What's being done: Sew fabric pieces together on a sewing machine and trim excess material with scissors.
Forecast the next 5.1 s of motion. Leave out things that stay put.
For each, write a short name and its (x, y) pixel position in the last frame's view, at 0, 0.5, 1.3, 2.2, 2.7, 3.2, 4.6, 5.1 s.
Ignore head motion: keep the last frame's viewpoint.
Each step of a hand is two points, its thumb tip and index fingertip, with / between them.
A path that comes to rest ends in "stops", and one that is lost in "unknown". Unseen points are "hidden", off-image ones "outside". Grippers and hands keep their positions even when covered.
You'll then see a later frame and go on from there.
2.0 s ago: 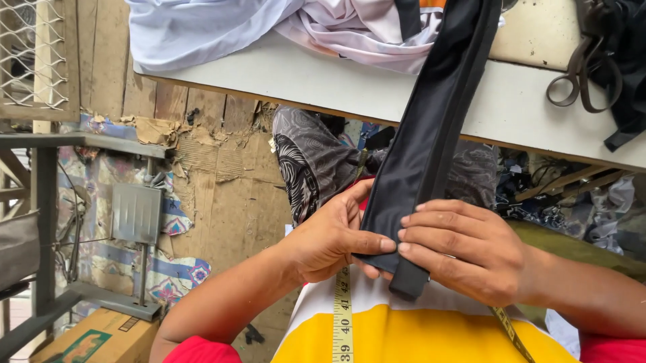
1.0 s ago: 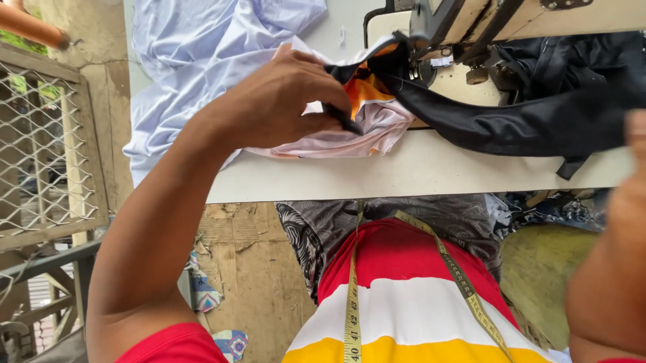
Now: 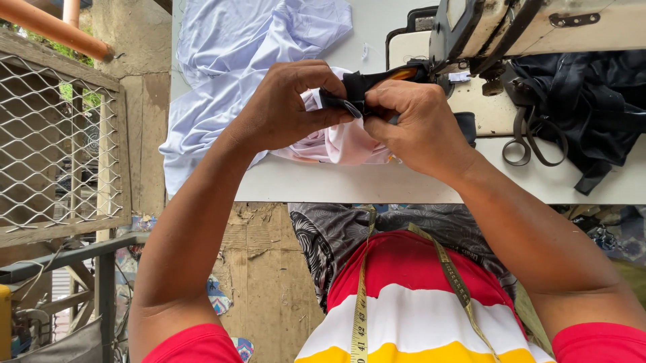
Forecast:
black fabric collar strip: (378, 89) (442, 123) (426, 132) (425, 136) (419, 95) (430, 93) (423, 109) (430, 118)
white jersey with orange print: (252, 76) (260, 72) (286, 85) (303, 42) (279, 60) (262, 73) (302, 82) (315, 84)
left hand: (352, 117)/(342, 102) (355, 127)/(370, 75) (361, 186)/(364, 174) (341, 120)/(350, 107) (394, 75)/(389, 74) (406, 68)/(407, 72) (354, 35)/(362, 6) (357, 36)/(358, 18)
right hand: (375, 119)/(369, 121) (361, 126)/(360, 121) (421, 173)/(427, 158) (454, 155)/(441, 142) (405, 137)/(408, 147) (409, 146)/(410, 145) (427, 182)/(433, 175) (433, 190)/(439, 181)

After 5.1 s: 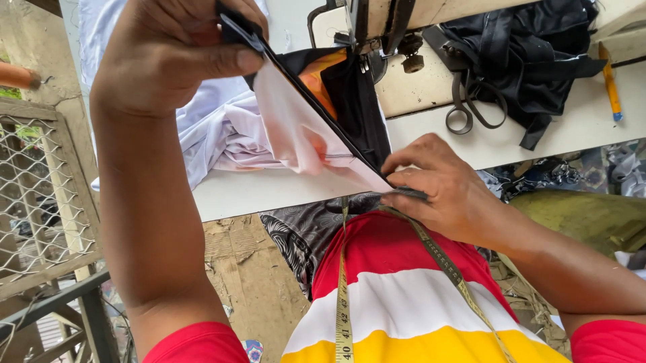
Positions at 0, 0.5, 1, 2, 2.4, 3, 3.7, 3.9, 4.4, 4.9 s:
black fabric collar strip: (361, 131) (362, 123) (364, 120) (302, 100) (354, 125) (382, 149) (388, 148) (387, 151) (391, 140) (392, 135)
white jersey with orange print: (227, 121) (216, 123) (223, 120) (227, 111) (211, 90) (232, 99) (241, 93) (244, 97) (231, 100) (224, 109)
left hand: (258, 63)/(254, 42) (265, 61)/(264, 40) (265, 70)/(259, 54) (327, 172)/(353, 166) (307, 154)/(308, 136) (371, 164)/(370, 154) (373, 159)/(373, 153) (372, 155)/(373, 151) (385, 159)/(380, 155) (375, 148)/(371, 146)
right hand: (383, 199)/(389, 187) (389, 190)/(391, 169) (390, 188)/(394, 176) (346, 101)/(362, 102) (376, 184)/(377, 189) (400, 198)/(396, 197) (412, 197)/(398, 190) (411, 195)/(403, 190) stops

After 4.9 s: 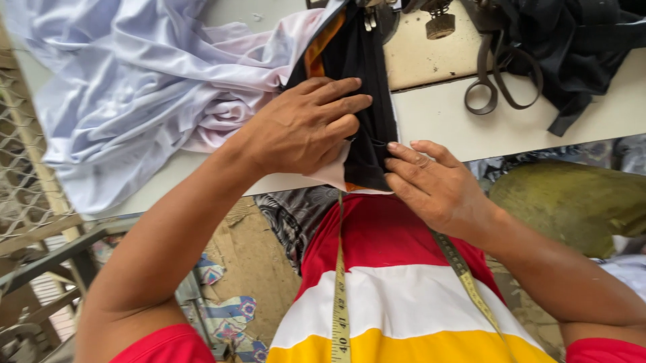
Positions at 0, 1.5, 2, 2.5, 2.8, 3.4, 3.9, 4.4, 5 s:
black fabric collar strip: (371, 116) (364, 81) (369, 69) (375, 56) (378, 48) (383, 43) (385, 45) (382, 48) (355, 100)
white jersey with orange print: (151, 81) (181, 90) (167, 136) (145, 129) (174, 64) (176, 66) (185, 77) (166, 87) (168, 89)
left hand: (349, 132)/(345, 130) (355, 144)/(350, 134) (309, 93)/(287, 113) (367, 118)/(346, 106) (337, 102)/(338, 92) (374, 108)/(368, 103) (371, 109)/(366, 89) (357, 75)/(352, 62) (330, 206)/(338, 180)
right hand: (394, 188)/(383, 178) (393, 135)/(383, 134) unknown

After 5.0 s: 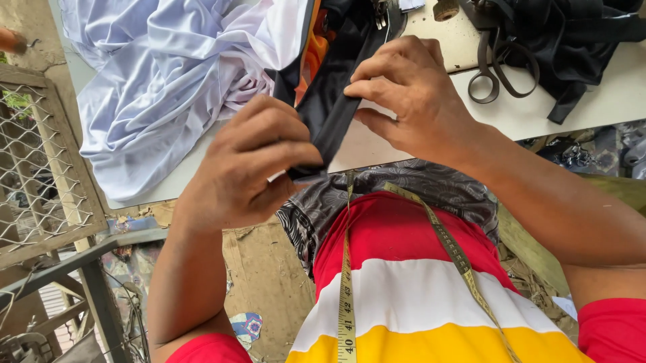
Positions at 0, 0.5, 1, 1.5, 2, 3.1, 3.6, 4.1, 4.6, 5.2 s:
black fabric collar strip: (333, 91) (352, 71) (375, 69) (376, 63) (381, 79) (385, 67) (384, 65) (376, 89) (370, 75) (372, 73)
white jersey with orange print: (172, 76) (173, 70) (203, 71) (212, 48) (204, 79) (207, 85) (204, 93) (208, 102) (200, 86) (185, 108)
left hand: (307, 172)/(316, 155) (311, 104)/(299, 92) (375, 131)/(373, 123) (373, 132)/(371, 125) (360, 129)/(359, 126) (355, 113)/(362, 102) (361, 104)/(358, 81) (365, 122)/(372, 118) (373, 123)/(380, 126) (338, 117)/(328, 52)
right hand: (347, 107)/(347, 89) (353, 115)/(358, 107) (400, 147)/(400, 153) (382, 153)/(376, 154) (403, 148)/(395, 143) (409, 115)/(399, 117) (404, 88)/(400, 93) (399, 85)/(395, 75) (376, 121)/(377, 121) unknown

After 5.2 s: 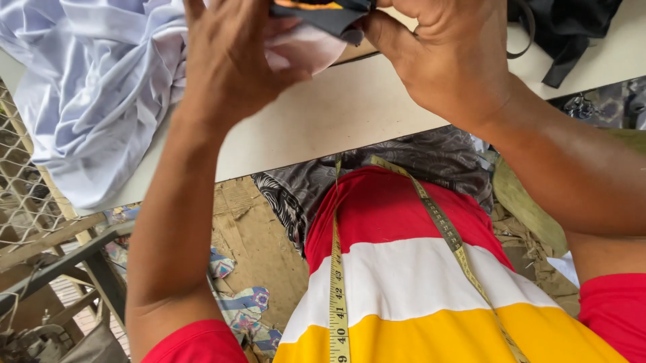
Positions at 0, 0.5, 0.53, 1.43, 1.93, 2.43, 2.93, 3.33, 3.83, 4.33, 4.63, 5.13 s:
black fabric collar strip: (338, 15) (346, 48) (348, 39) (351, 34) (357, 40) (359, 29) (337, 12) (332, 9) (332, 8) (333, 4) outside outside
white jersey with orange print: (111, 76) (97, 76) (98, 65) (131, 43) (132, 57) (128, 67) (133, 72) (134, 64) (132, 65) (132, 69) (132, 60) (137, 60)
left hand: (305, 74)/outside (296, 21)/(290, 29) (303, 56)/(298, 41) (363, 89)/(350, 35) (355, 65)/(350, 16) unknown

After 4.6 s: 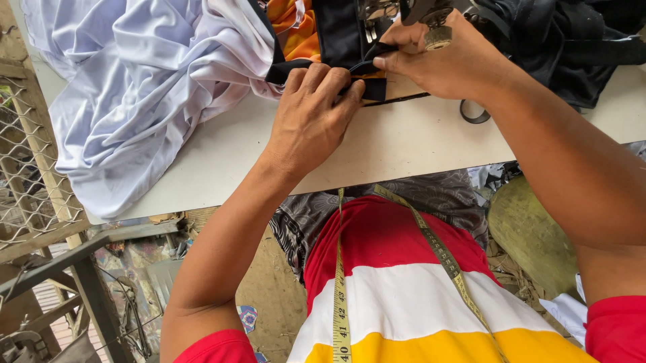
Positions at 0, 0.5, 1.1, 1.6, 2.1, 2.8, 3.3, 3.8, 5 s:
black fabric collar strip: (343, 42) (342, 29) (341, 28) (341, 27) (337, 24) (347, 45) (345, 32) (360, 61) (377, 64)
white jersey with orange print: (161, 81) (167, 81) (163, 79) (164, 80) (162, 76) (167, 75) (152, 89) (141, 97) (167, 149)
left hand: (357, 92)/(358, 86) (356, 66)/(363, 64) (369, 66)/(361, 65) (373, 63)/(361, 63) (361, 59)/(359, 61) (362, 94)/(358, 100) (356, 56)/(355, 54) (347, 63)/(356, 53) (391, 60)/(401, 13)
right hand: (382, 57)/(384, 48) (381, 47)/(385, 53) (373, 45)/(381, 55) (371, 42)/(375, 46) (370, 42)/(377, 48) (374, 58)/(391, 54) (368, 59)/(395, 55) (372, 88)/(375, 80) (395, 79)/(391, 86)

